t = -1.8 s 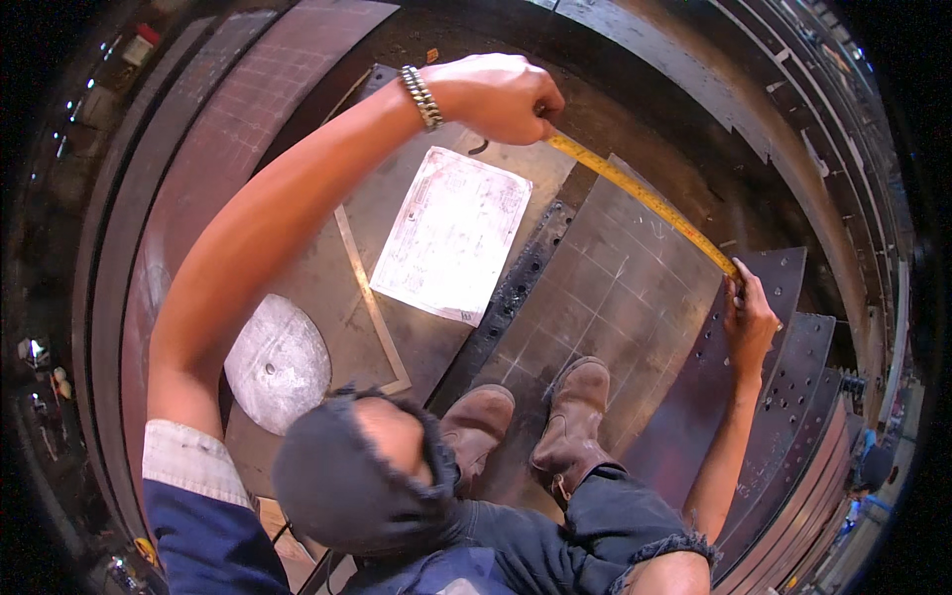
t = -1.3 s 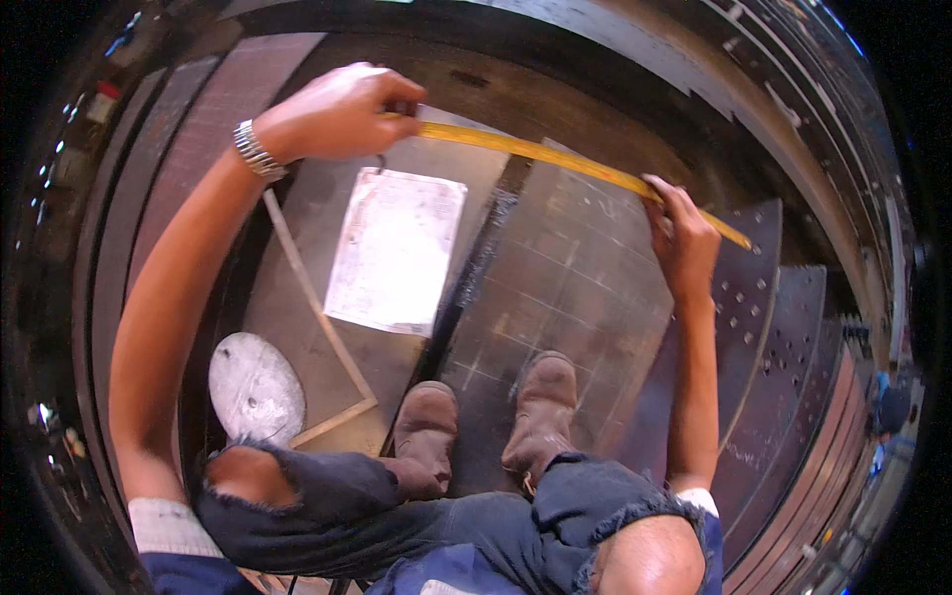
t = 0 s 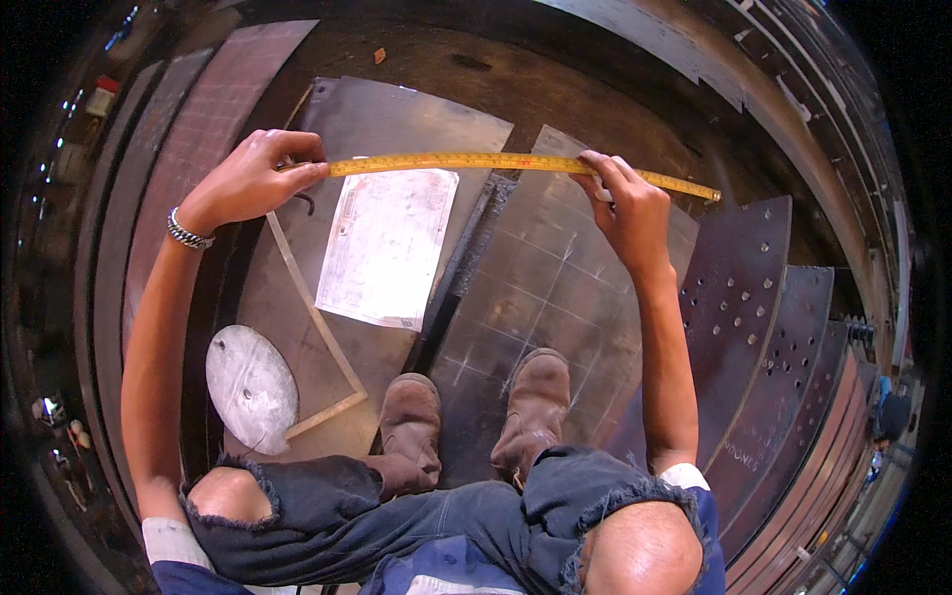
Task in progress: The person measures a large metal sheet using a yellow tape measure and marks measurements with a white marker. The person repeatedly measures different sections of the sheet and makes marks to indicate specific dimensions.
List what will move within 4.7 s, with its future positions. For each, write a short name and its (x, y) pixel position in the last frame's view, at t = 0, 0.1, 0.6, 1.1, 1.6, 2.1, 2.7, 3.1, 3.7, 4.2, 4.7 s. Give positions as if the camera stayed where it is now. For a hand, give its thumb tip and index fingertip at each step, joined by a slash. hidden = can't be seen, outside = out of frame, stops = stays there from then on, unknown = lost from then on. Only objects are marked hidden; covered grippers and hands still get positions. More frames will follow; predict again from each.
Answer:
yellow tape measure: (491, 161) (486, 164) (485, 170) (492, 173) (502, 204) (579, 268) (603, 239) (598, 237) stops
white chalk marker: (605, 195) (603, 196) (610, 207) (616, 212) hidden hidden hidden hidden hidden hidden hidden
left hand: (326, 169)/(311, 173) (326, 171)/(310, 176) (339, 170)/(322, 175) (349, 170)/(333, 175) (367, 192)/(353, 187) (447, 255)/(469, 224) (492, 188)/(500, 184) (479, 185)/(487, 177) (479, 181)/(485, 174) (474, 182)/(481, 173) (465, 178)/(472, 172)
right hand: (579, 178)/(584, 158) (579, 180)/(582, 161) (586, 189)/(591, 170) (593, 195)/(598, 175) (605, 232)/(612, 217) (629, 299)/(637, 285) (641, 276)/(646, 260) (633, 271)/(637, 257) (636, 271)/(639, 259) (635, 271)/(639, 259) (663, 276)/(668, 265)

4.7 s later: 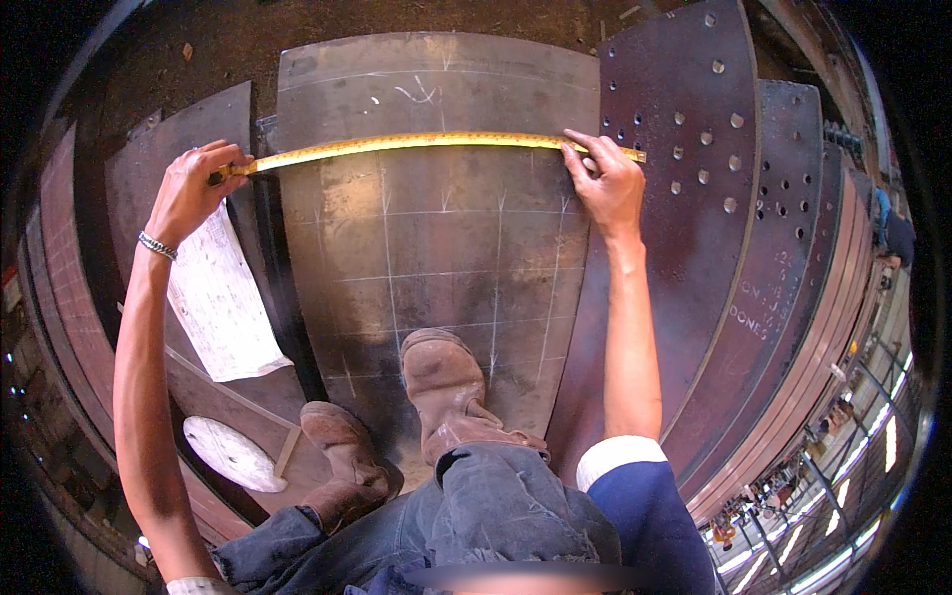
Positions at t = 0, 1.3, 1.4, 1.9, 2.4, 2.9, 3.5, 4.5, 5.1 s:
left hand: (239, 179)/(242, 165) (287, 166)/(297, 149) (286, 171)/(298, 149) (301, 165)/(310, 146) (300, 158)/(302, 145) (302, 159)/(306, 148) (300, 158)/(302, 149) stops
right hand: (565, 151)/(569, 132) (585, 167)/(589, 158) (582, 170)/(586, 162) (570, 159)/(575, 151) stops

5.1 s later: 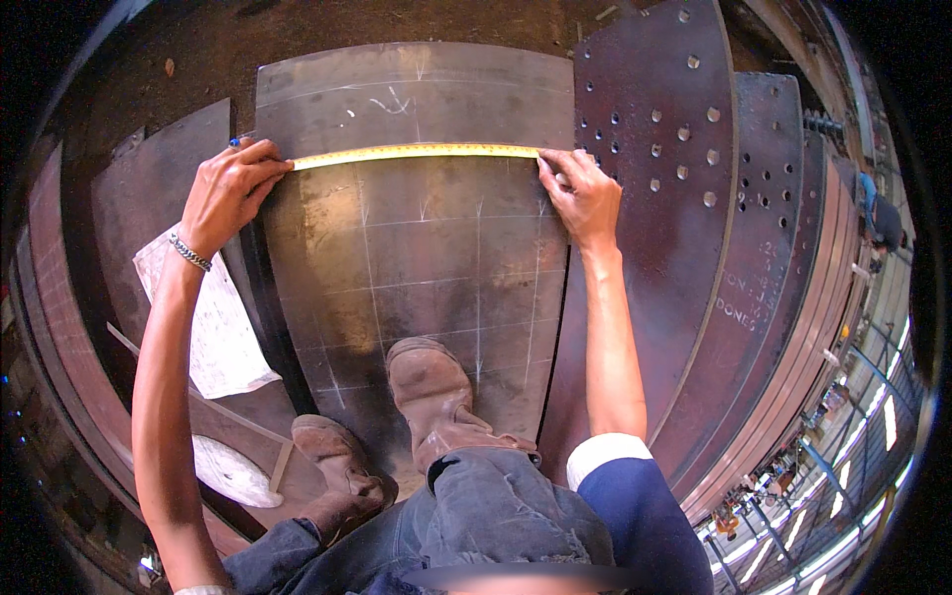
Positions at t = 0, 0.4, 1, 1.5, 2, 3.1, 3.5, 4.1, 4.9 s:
white chalk marker: (561, 178) (561, 177) (563, 175) (573, 132) (537, 144) (546, 122) (534, 142) (576, 99) (557, 170)
right hand: (541, 164)/(545, 156) (541, 164)/(546, 153) (542, 163)/(548, 153) (585, 106)/(571, 112) (533, 115)/(536, 131) (559, 98)/(549, 114) (537, 114)/(533, 131) (575, 89)/(571, 98) (543, 165)/(539, 151)

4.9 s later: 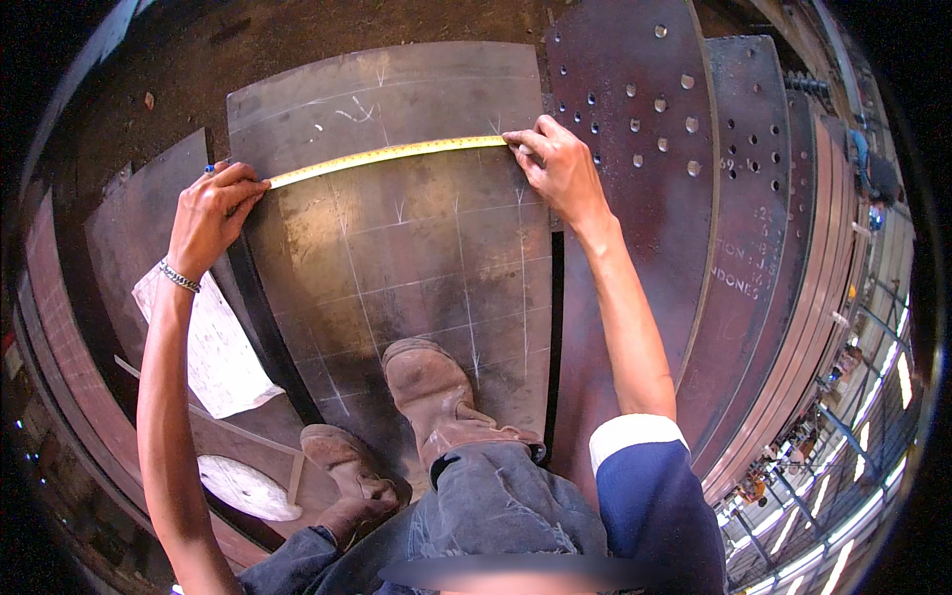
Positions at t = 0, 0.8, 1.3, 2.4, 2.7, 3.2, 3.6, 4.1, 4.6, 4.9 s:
white chalk marker: (533, 156) hidden hidden hidden hidden hidden (533, 143) (514, 138) (492, 132) (468, 133)
right hand: (517, 153)/(511, 139) (522, 149)/(514, 133) (527, 151)/(519, 134) (526, 149)/(522, 137) (524, 148)/(522, 136) (526, 149)/(521, 135) (524, 149)/(517, 132) (519, 137)/(515, 123) (495, 104)/(490, 118) (476, 105)/(466, 123)

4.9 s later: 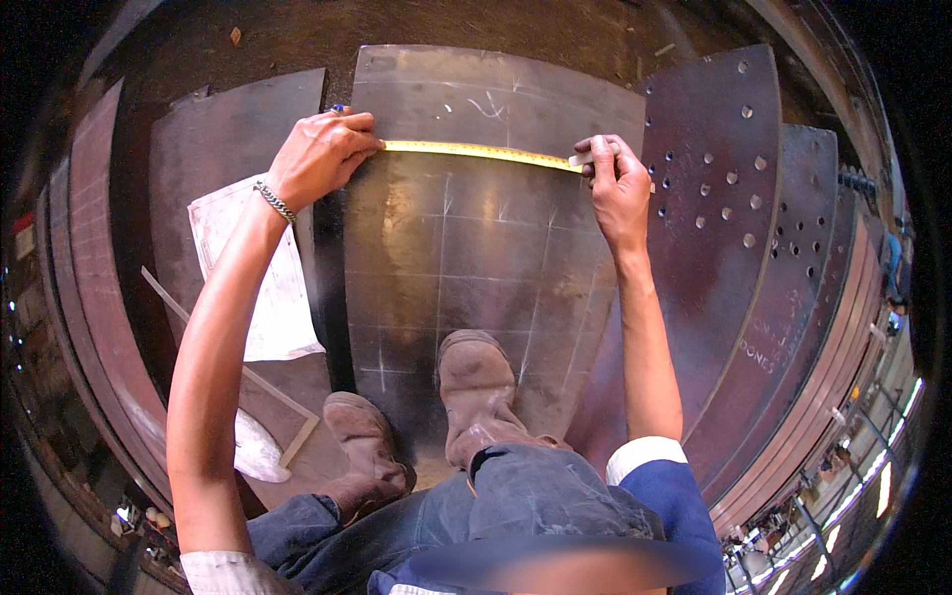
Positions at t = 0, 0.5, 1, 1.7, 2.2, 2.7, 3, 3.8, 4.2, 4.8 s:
yellow tape measure: (491, 152) (502, 153) (495, 151) (499, 152) (494, 151) (456, 148) stops
right hand: (596, 137)/(580, 150) (581, 130)/(569, 141) (609, 132)/(593, 146) (625, 190)/(628, 174) (616, 185)/(622, 179) (529, 174)/(539, 165) (518, 170)/(530, 164) (525, 170)/(538, 166) stops

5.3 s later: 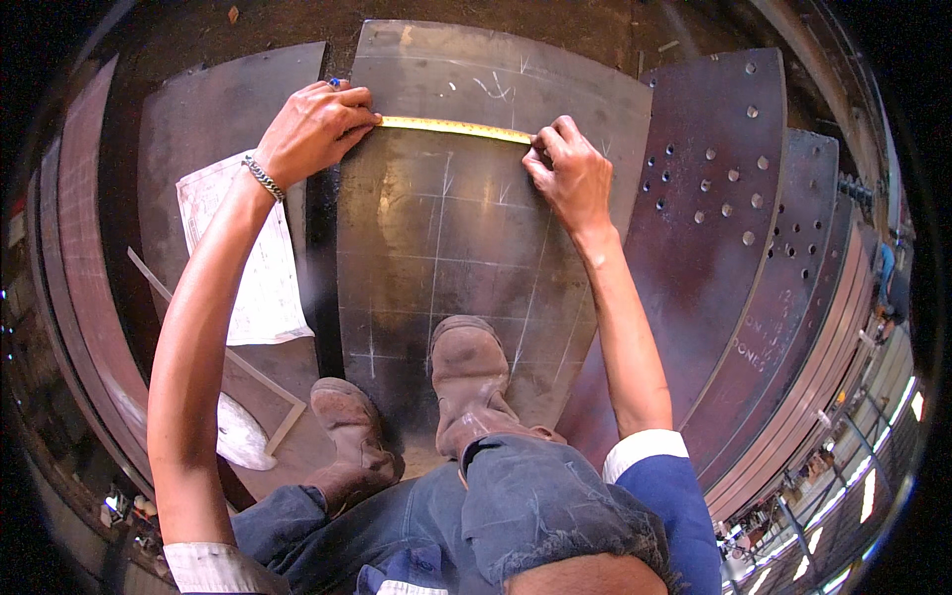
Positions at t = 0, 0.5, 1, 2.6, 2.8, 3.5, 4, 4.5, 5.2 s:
yellow tape measure: (452, 126) (455, 127) (452, 126) (466, 135) (459, 133) (412, 123) stops
white chalk marker: hidden hidden hidden (468, 115) (443, 103) (429, 115) (422, 116) stops
right hand: (532, 152)/(543, 146) (531, 151)/(545, 148) (531, 153)/(545, 148) (473, 64)/(470, 96) (445, 71)/(448, 95) (422, 85)/(430, 99) (416, 84)/(421, 99) (411, 87)/(421, 100) (420, 82)/(425, 95)

